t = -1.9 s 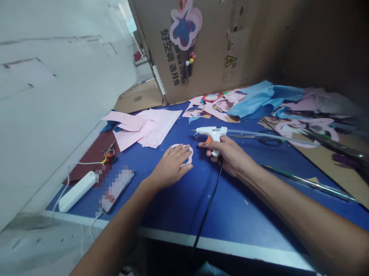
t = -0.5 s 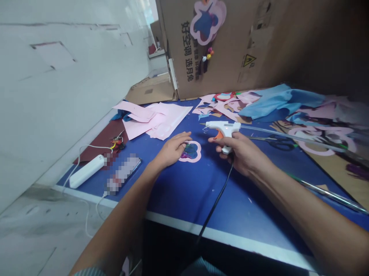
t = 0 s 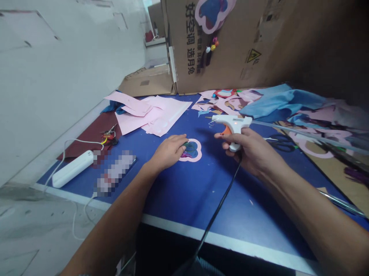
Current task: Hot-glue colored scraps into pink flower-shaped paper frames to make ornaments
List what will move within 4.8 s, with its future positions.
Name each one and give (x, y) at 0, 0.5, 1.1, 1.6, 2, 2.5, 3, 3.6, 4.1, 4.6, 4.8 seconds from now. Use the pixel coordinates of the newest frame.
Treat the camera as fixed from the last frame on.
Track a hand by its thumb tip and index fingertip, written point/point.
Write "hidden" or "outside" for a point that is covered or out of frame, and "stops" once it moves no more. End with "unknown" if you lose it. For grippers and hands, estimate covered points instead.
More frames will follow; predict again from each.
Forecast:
white hot glue gun with orange trigger: (234, 124) (228, 127) (219, 132) stops
left hand: (183, 147)/(189, 141) (179, 142)/(184, 142) (191, 157)/(196, 157) (191, 158)/(197, 157) (196, 161)/(195, 158) (195, 159)/(195, 158) (194, 157)/(194, 158) (195, 156)/(194, 159) (197, 157)/(199, 153) (198, 158)/(198, 157) (198, 156)/(198, 157)
right hand: (219, 136)/(225, 132) (213, 141)/(219, 135) (208, 144)/(209, 142) (208, 147)/(208, 144) (208, 145)/(208, 141) (210, 144)/(208, 140) (208, 144)/(211, 140) (208, 143)/(211, 139) (205, 143)/(210, 139) stops

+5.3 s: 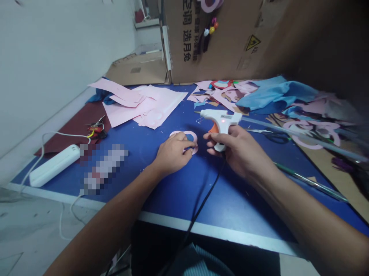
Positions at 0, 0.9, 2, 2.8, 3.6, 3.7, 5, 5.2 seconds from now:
white hot glue gun with orange trigger: (222, 120) (222, 148) (219, 146) (219, 148) (234, 141) (235, 140) (237, 136) (238, 136)
left hand: (189, 149)/(197, 147) (187, 150)/(197, 148) (187, 150)/(198, 147) (187, 150)/(198, 147) (188, 150)/(195, 152) (186, 152)/(192, 154) (182, 156)/(193, 152) (186, 155)/(194, 147)
right hand: (205, 135)/(212, 130) (217, 154)/(222, 166) (213, 154)/(221, 164) (213, 156)/(219, 164) (227, 143)/(231, 158) (227, 143)/(231, 157) (231, 139)/(232, 156) (231, 139)/(231, 155)

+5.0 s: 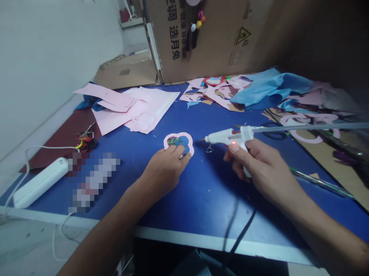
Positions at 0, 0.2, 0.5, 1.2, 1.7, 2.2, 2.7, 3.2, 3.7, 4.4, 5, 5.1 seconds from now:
white hot glue gun with orange trigger: (233, 138) (234, 137) (235, 137) (236, 137) (248, 126) (236, 121) (230, 126) (227, 128) (228, 129) (228, 129) (224, 130) (224, 129)
pink flower-shaped paper frame with colored scraps: (179, 145) (179, 145) (179, 145) (179, 145) (180, 140) (182, 138) (179, 136) (180, 138) (181, 138) stops
left hand: (178, 161)/(189, 155) (182, 160)/(190, 150) (189, 165)/(193, 151) (186, 159)/(193, 148) (198, 152)/(195, 142) (189, 142)/(189, 133) (182, 141)/(188, 132) (177, 141)/(190, 135) (178, 140)/(192, 136) (178, 148)/(189, 141) (181, 149)/(191, 143) (184, 151)/(194, 140)
right hand: (227, 142)/(229, 159) (226, 142)/(228, 158) (227, 142)/(229, 158) (229, 141)/(230, 157) (239, 130)/(236, 148) (229, 121)/(224, 138) (223, 129)/(217, 141) (219, 131)/(216, 143) (220, 131)/(218, 142) (218, 132)/(219, 140) stops

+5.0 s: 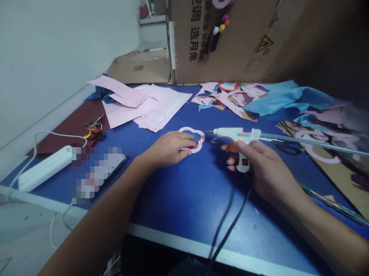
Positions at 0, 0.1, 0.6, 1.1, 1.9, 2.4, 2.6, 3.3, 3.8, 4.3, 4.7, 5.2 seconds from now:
left hand: (189, 151)/(200, 146) (192, 153)/(203, 143) (193, 153)/(204, 140) (190, 150)/(197, 150) (197, 156)/(206, 144) (197, 153)/(204, 143) (196, 152)/(202, 140) (171, 129)/(177, 122) (181, 137)/(188, 137) (195, 149)/(201, 143) (197, 152)/(201, 146) (197, 152)/(204, 145)

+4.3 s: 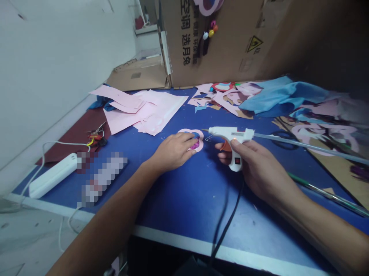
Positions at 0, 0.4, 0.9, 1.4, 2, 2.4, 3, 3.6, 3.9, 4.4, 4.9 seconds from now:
white hot glue gun with orange trigger: (234, 136) (234, 137) (233, 137) (234, 136) (233, 137) (233, 136) (232, 136) (222, 128) (218, 125) stops
left hand: (194, 150)/(199, 144) (195, 153)/(199, 146) (195, 153)/(202, 145) (194, 153)/(203, 148) (194, 155)/(202, 149) (195, 154)/(199, 148) stops
right hand: (226, 136)/(224, 144) (225, 137)/(223, 144) (225, 137)/(224, 144) (226, 137)/(225, 144) (225, 137)/(224, 145) (225, 138)/(223, 145) (225, 138)/(221, 145) (222, 129)/(213, 131) (219, 126)/(212, 129) stops

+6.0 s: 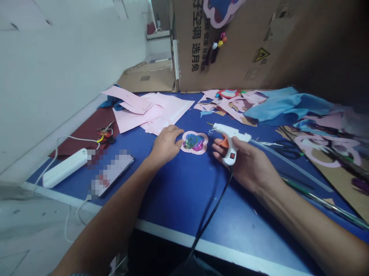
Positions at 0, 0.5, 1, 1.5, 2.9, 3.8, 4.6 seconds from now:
left hand: (180, 140)/(185, 134) (183, 144)/(191, 142) (185, 146)/(192, 142) (189, 150)/(200, 136) (196, 155)/(194, 152) (196, 146)/(196, 149) (183, 150)/(188, 154)

